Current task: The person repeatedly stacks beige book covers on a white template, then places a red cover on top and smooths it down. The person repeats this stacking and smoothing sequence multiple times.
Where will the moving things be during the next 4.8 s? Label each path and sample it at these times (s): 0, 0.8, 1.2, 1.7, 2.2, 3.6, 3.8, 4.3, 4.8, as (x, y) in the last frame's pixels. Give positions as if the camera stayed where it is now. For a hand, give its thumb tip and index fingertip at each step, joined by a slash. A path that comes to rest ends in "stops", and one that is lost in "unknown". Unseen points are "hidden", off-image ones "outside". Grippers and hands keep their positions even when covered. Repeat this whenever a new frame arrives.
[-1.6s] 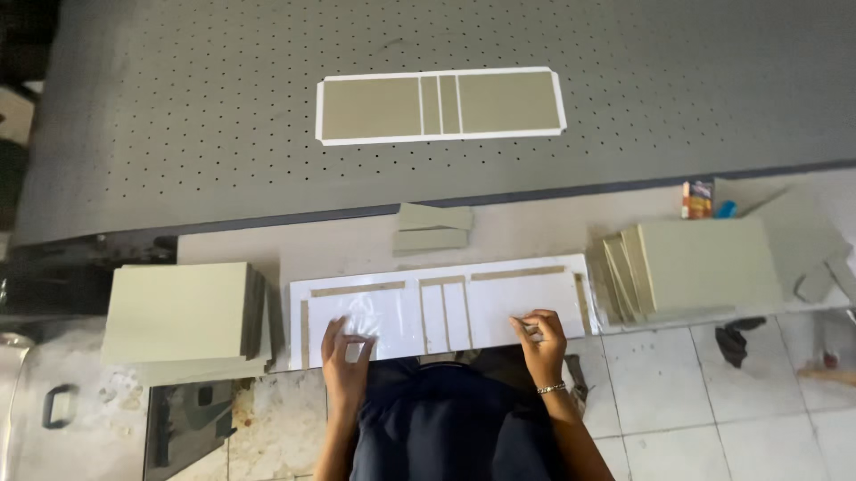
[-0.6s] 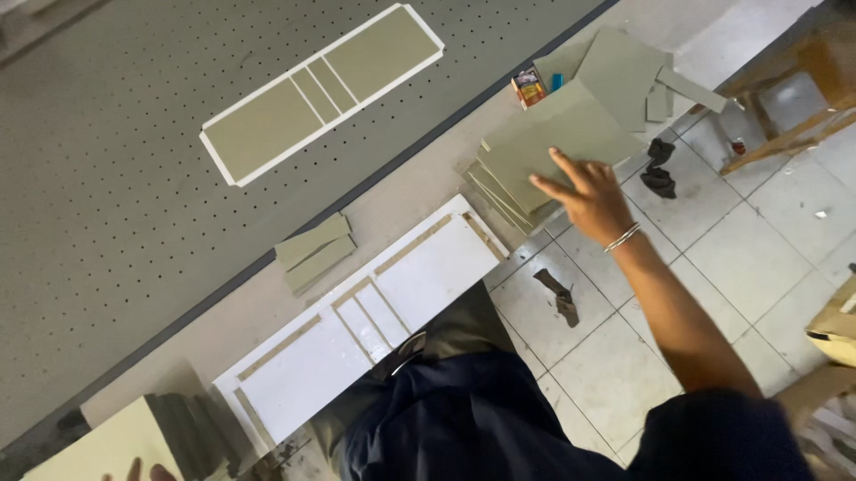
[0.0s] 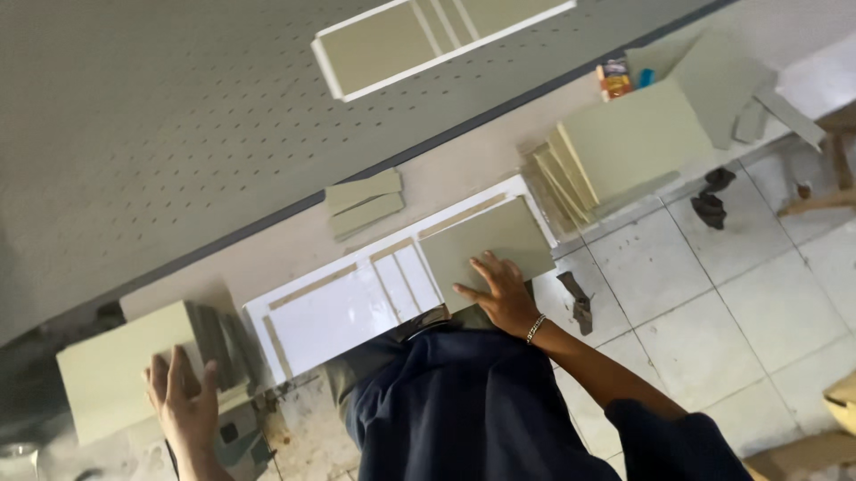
beige cover board: (131, 370) (135, 374) (233, 336) (331, 329) (330, 325) stops
narrow beige spine strip: (366, 214) (366, 214) (366, 214) (366, 214) (366, 214) (363, 272) (390, 288) stops
narrow beige spine strip: (362, 188) (362, 188) (362, 188) (362, 188) (362, 188) (410, 215) (424, 274) (416, 278) (416, 278)
left hand: (215, 367)/(178, 348) (175, 414)/(164, 370) (270, 364)/(274, 343) (368, 354)/(374, 333) (389, 342)/(368, 309) (357, 308)/(361, 278) (390, 331)/(391, 298) (401, 332)/(400, 294) (406, 316)/(399, 296)
right hand: (476, 292)/(455, 287) (480, 298)/(452, 287) (466, 319)/(450, 286) (461, 316)/(450, 286) (458, 299)/(453, 287) (418, 234)/(424, 199) (431, 302)/(432, 272) (417, 301)/(421, 276) (418, 295)/(421, 274)

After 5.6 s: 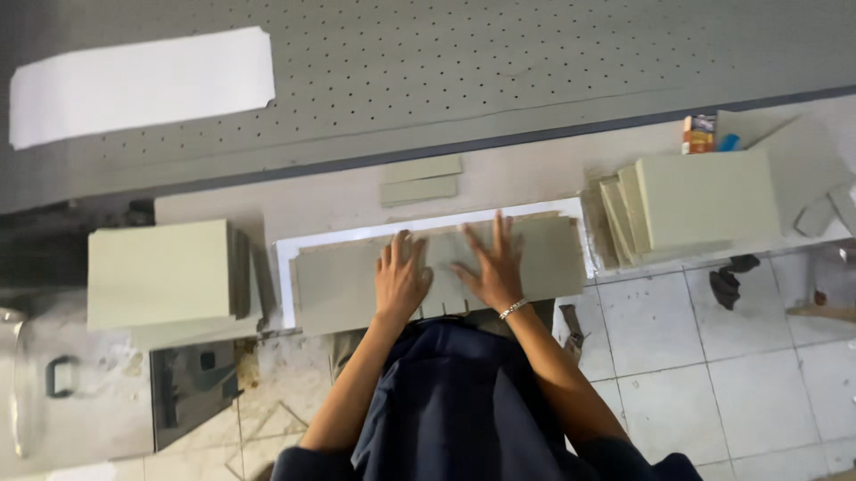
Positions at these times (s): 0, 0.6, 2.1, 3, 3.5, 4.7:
beige cover board: (524, 261) (519, 259) (546, 271) hidden hidden hidden
red cover sheet with white back: (142, 87) (142, 87) (484, 119) (440, 277) (442, 276) (421, 283)
left hand: (427, 271)/(421, 242) (366, 267)/(324, 244) (330, 199)/(319, 165) (280, 283)/(285, 264) (281, 282)/(289, 264) (289, 286)/(296, 260)
right hand: (452, 267)/(461, 228) (489, 252)/(534, 204) (609, 22)/(661, 22) (573, 240)/(571, 230) stops

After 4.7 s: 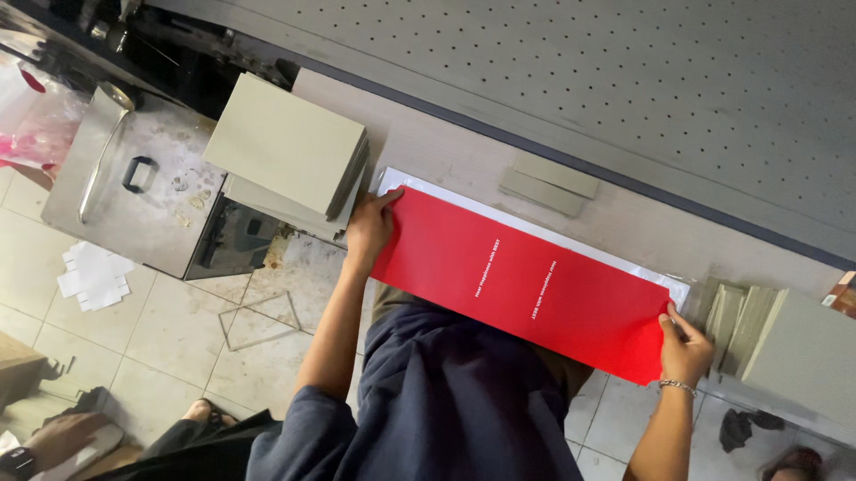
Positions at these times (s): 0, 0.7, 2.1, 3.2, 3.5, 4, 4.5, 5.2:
beige cover board: hidden hidden hidden hidden hidden (677, 261) outside outside
beige cover board: hidden hidden hidden hidden hidden (501, 194) (827, 78) (827, 78)
narrow beige spine strip: hidden hidden hidden hidden hidden (575, 218) outside outside
narrow beige spine strip: hidden hidden hidden hidden hidden (601, 227) outside outside
red cover sheet with white back: (522, 283) (517, 281) (525, 278) (527, 286) (533, 291) (593, 215) outside outside
left hand: (383, 210)/(400, 190) (385, 210)/(402, 190) (562, 307)/(583, 276) (492, 327)/(523, 305) (482, 297)/(522, 305) (406, 162)/(409, 147) outside (446, 249)/(439, 250)
right hand: (665, 316)/(672, 307) (665, 318)/(673, 307) (611, 273)/(670, 263) (511, 336)/(533, 291) (516, 320)/(522, 288) (734, 280)/(751, 272) (808, 92)/(804, 110) (699, 349)/(715, 346)

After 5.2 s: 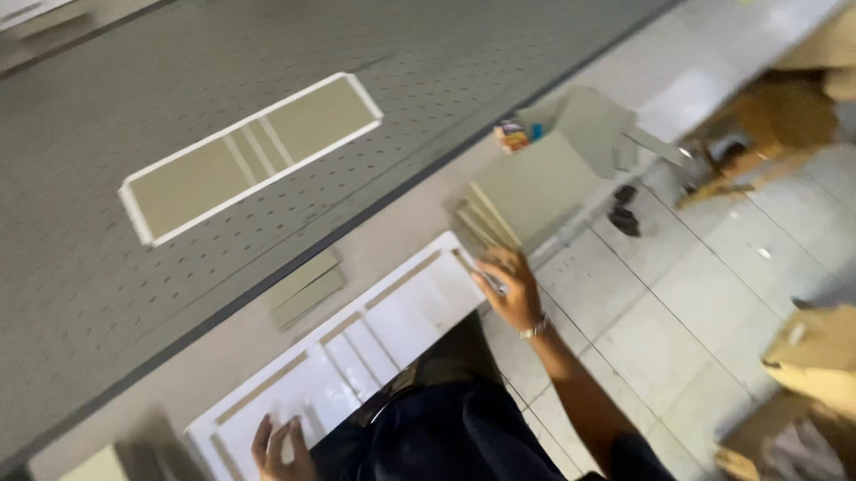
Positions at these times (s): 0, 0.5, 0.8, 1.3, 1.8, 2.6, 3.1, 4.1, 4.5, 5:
beige cover board: (538, 184) (543, 184) (489, 240) (429, 306) (428, 310) (425, 317) stops
beige cover board: outside outside outside outside outside outside (266, 461) (286, 425) stops
left hand: (297, 419)/(294, 427) (293, 411)/(285, 406) (282, 432)/(278, 421) (284, 438)/(278, 429) (273, 435)/(267, 424) outside (313, 467)/(312, 444) (333, 400)/(316, 387) (312, 403)/(259, 394) (319, 384)/(281, 364)
right hand: (475, 274)/(477, 262) (557, 238)/(514, 222) (486, 278)/(467, 283) (431, 358)/(412, 359) (425, 359)/(407, 359) (410, 320)/(404, 279) (407, 320)/(399, 282) (399, 331)/(406, 275) (401, 333)/(410, 277) (372, 327)/(385, 270)

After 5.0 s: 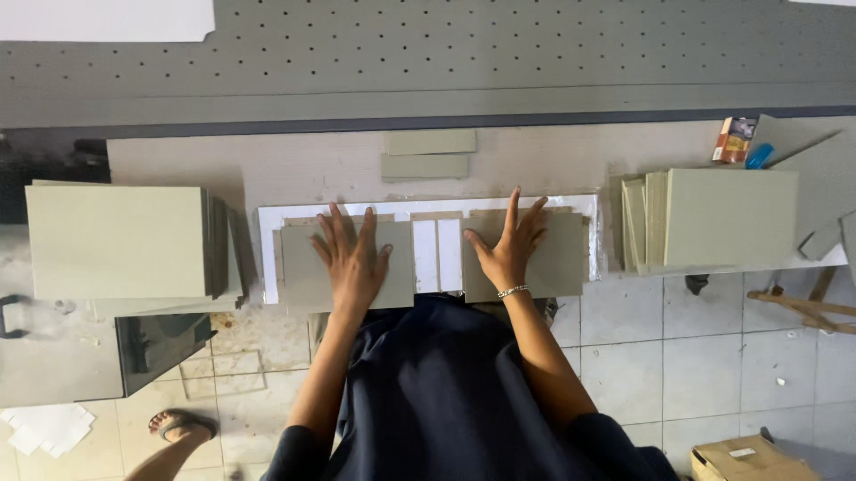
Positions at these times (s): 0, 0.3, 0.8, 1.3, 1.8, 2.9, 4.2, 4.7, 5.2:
narrow beige spine strip: (424, 166) (424, 166) (426, 165) (422, 145) (362, 122) (427, 251) stops
narrow beige spine strip: (429, 142) (429, 142) (428, 136) (481, 129) (452, 183) (452, 246) (451, 256) stops
left hand: (389, 248)/(371, 210) (412, 223)/(400, 183) (403, 177)/(413, 170) (393, 168)/(407, 144) (367, 159)/(348, 119) (442, 281)/(436, 244) (430, 269)/(430, 239) (423, 262)/(426, 229) (433, 280)/(439, 245)
right hand: (466, 233)/(517, 190) (466, 235)/(519, 180) (457, 155)/(451, 129) (494, 163)/(506, 135) (461, 214)/(459, 196) (450, 277)/(453, 253) (447, 256)/(449, 225) (474, 234)/(494, 199) (503, 233)/(535, 202)

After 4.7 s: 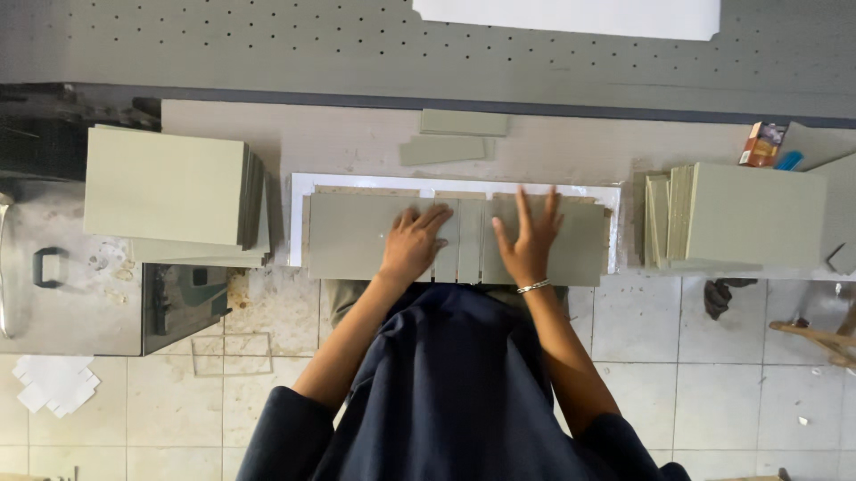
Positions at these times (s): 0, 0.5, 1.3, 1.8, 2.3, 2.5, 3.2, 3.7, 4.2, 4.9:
red cover sheet with white back: (567, 16) (567, 16) (567, 16) (567, 16) (567, 16) (567, 16) (778, 3) (534, 145) (319, 184) (503, 234)
left hand: (443, 244)/(448, 213) (451, 262)/(460, 228) (451, 252)/(451, 221) (447, 237)/(452, 218) (460, 231)/(465, 212) (432, 245)/(431, 220) (502, 120)/(499, 122) (189, 124)/(180, 143) outside/(11, 221) (286, 215)/(294, 197)
right hand: (494, 220)/(517, 187) (523, 222)/(557, 193) (534, 216)/(573, 187) (471, 236)/(472, 214) (515, 134)/(542, 105) (618, 38)/outside (501, 156)/(536, 127) (566, 162)/(579, 148) (524, 171)/(552, 168) (603, 226)/(603, 214)

